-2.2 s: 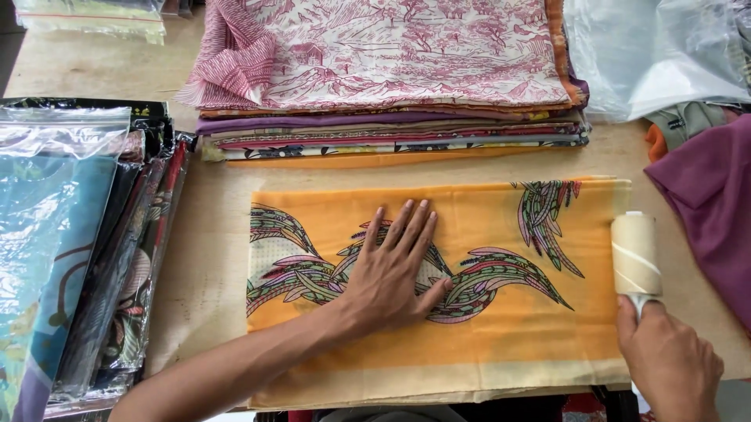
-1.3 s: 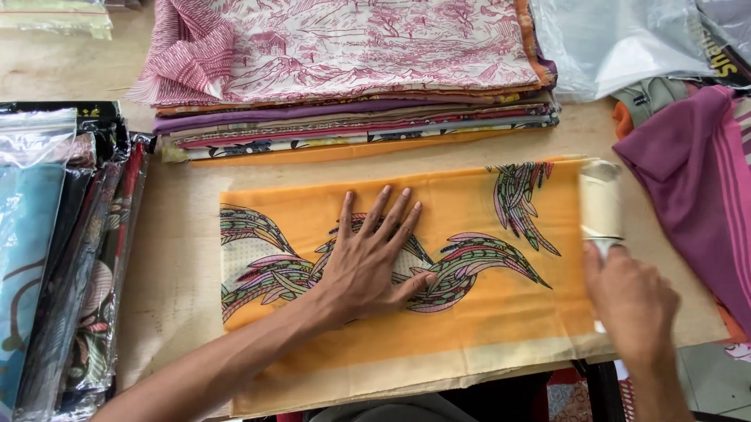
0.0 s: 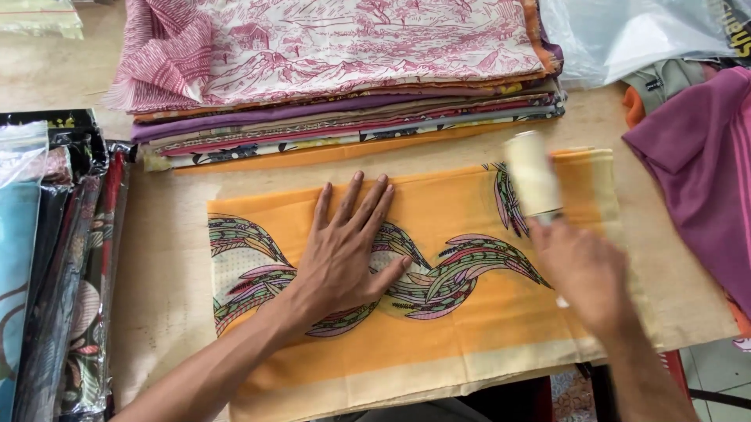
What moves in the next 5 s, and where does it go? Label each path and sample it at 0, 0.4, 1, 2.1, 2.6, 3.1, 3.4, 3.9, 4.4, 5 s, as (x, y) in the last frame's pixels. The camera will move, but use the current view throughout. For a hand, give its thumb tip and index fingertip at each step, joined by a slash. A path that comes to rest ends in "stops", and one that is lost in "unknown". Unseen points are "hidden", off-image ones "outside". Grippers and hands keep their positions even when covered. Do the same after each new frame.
cream lint roller with white handle: (535, 182) (565, 181) (609, 197) (523, 246) (601, 233) (478, 323) (569, 290) (508, 333) (482, 342) (501, 329)
left hand: (410, 259)/(392, 183) (413, 262)/(391, 186) (429, 290)/(410, 203) (440, 315)/(425, 223) (444, 326)/(433, 231) (456, 347)/(452, 246) (456, 348)/(451, 247) (467, 375)/(461, 271) (470, 380)/(463, 268) (466, 386)/(456, 266)
right hand: (529, 221)/(552, 257) (556, 226)/(579, 253) (594, 235)/(614, 264) (519, 295)/(545, 313) (587, 272)/(609, 309) (487, 370)/(520, 367) (565, 329)/(590, 357) (520, 387)/(535, 382) (493, 393)/(509, 373) (522, 383)/(545, 380)

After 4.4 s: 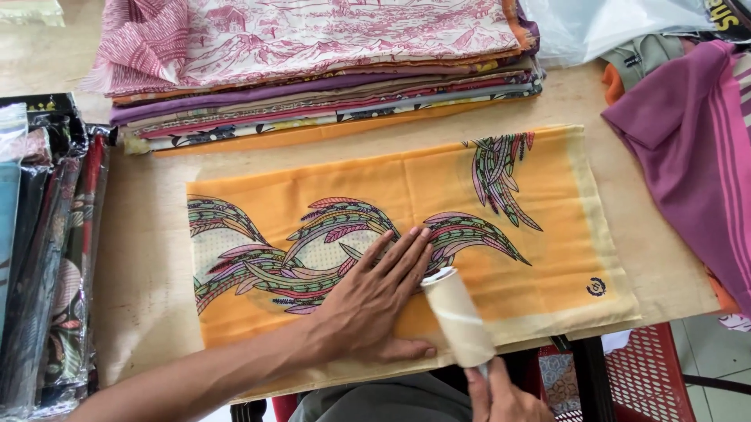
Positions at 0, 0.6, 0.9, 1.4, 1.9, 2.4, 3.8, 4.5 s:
cream lint roller with white handle: (461, 324) (480, 310) (562, 285) (372, 283) (221, 275) (233, 391) (303, 275) (319, 320)
left hand: (438, 354)/(432, 245) (436, 361)/(425, 243) (435, 363)/(422, 243) (289, 199)/(279, 174) (240, 177)/(210, 164) (242, 177)/(213, 162) (325, 179)/(297, 158) (321, 176)/(290, 159)
right hand: (471, 371)/(488, 353) (499, 361)/(523, 359) (557, 333)/(574, 354) (417, 317)/(430, 298) (266, 288)/(279, 268) (281, 385)/(290, 357) (346, 284)/(356, 270) (365, 323)/(371, 306)

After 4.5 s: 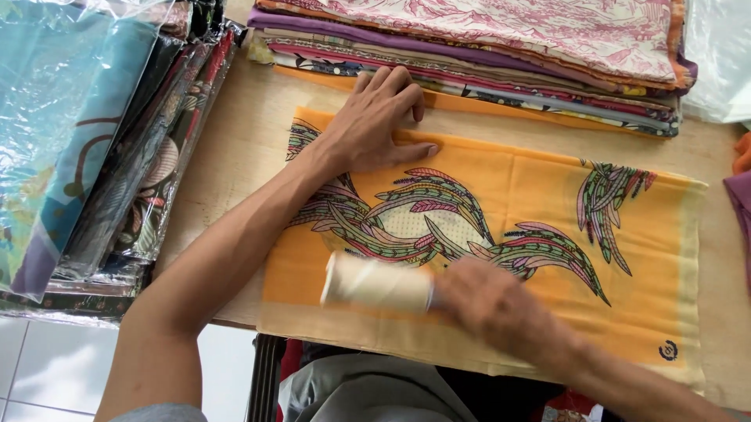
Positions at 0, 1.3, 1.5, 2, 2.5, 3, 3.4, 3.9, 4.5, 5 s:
cream lint roller with white handle: (385, 287) (380, 316) (393, 313) (598, 326) (594, 328) (594, 327) (693, 336) (499, 195) (714, 209) (550, 214)
left hand: (436, 147)/(412, 120) (359, 277)/(380, 233) (385, 296)/(395, 228) (395, 310)/(407, 239) (416, 321)/(437, 246) (461, 338)/(486, 263) (460, 336)/(484, 262) (472, 215)/(469, 154) (478, 221)/(467, 147) (479, 222)/(470, 147)
right hand: (431, 305)/(442, 291) (375, 372)/(400, 377) (385, 366)/(413, 373) (574, 373)/(591, 411) (570, 388)/(588, 418) (578, 374)/(592, 399) (658, 373)/(663, 411) (489, 239)/(506, 260) (683, 239)/(691, 274) (540, 257)/(556, 286)

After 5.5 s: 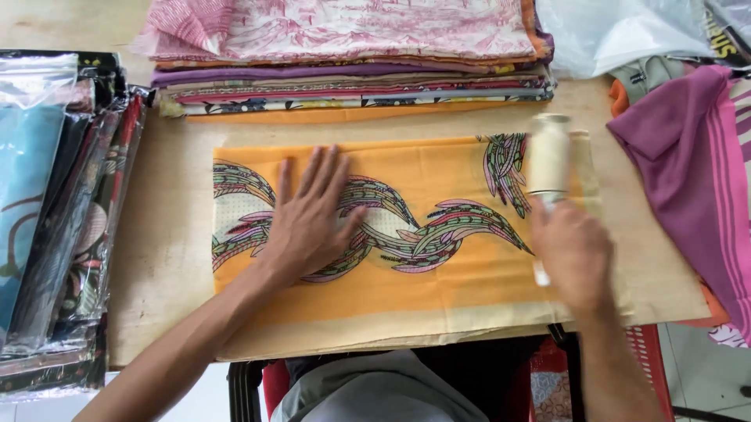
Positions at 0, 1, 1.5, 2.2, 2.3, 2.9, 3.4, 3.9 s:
cream lint roller with white handle: (548, 163) (487, 147) (496, 141) (375, 152) (436, 146) (532, 157) (460, 216) (572, 204)
left hand: (366, 206)/(347, 151) (281, 192)/(256, 147) (264, 189)/(236, 144) (265, 196)/(249, 151) (265, 197)/(249, 151) (280, 203)/(264, 156) (379, 241)/(376, 176) (387, 245)/(382, 178)
right hand: (532, 200)/(552, 231) (478, 185)/(494, 215) (485, 210)/(495, 217) (370, 203)/(390, 216) (423, 201)/(442, 214) (512, 200)/(536, 233) (457, 260)/(482, 283) (552, 250)/(573, 280)

